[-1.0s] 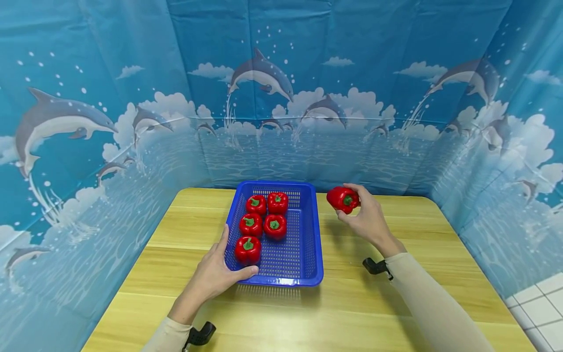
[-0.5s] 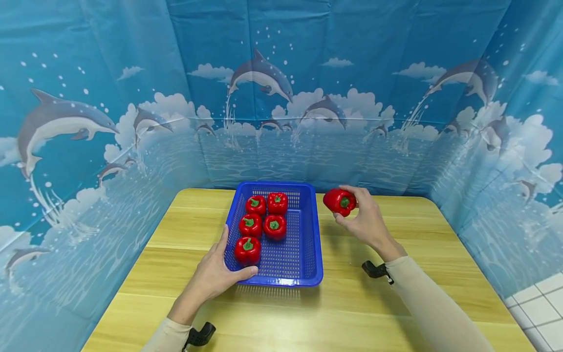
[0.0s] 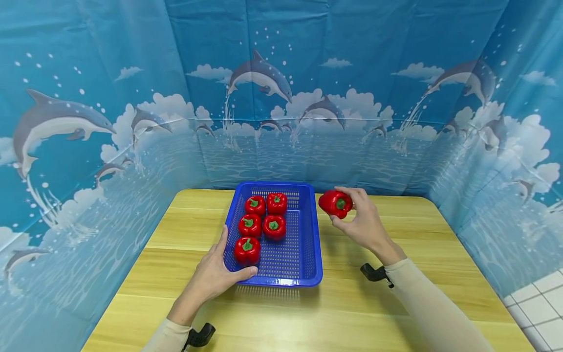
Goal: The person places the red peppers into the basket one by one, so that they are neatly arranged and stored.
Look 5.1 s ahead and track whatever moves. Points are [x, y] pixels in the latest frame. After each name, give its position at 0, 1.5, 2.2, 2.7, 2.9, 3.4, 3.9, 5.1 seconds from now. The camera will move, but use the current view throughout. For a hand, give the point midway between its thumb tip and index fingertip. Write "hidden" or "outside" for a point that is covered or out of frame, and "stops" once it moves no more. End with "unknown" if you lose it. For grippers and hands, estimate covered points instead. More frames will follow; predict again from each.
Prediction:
red bell pepper: [336, 203] [316, 215] [307, 222] [301, 226] [298, 228] [295, 231] [290, 234] [276, 244]
right hand: [342, 203] [322, 212] [311, 221] [304, 226] [301, 227] [298, 229] [293, 232] [280, 244]

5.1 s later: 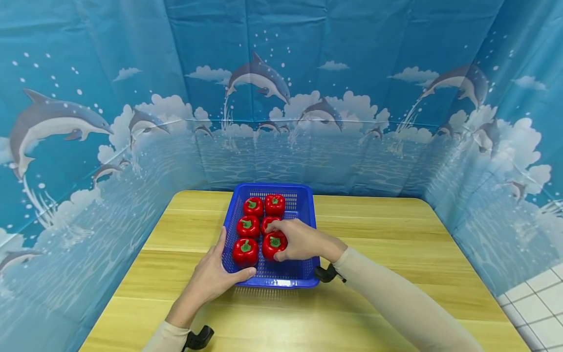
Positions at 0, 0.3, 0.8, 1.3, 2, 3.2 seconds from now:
right hand: [278, 245] [278, 245] [277, 250] [277, 252] [281, 249] [329, 243]

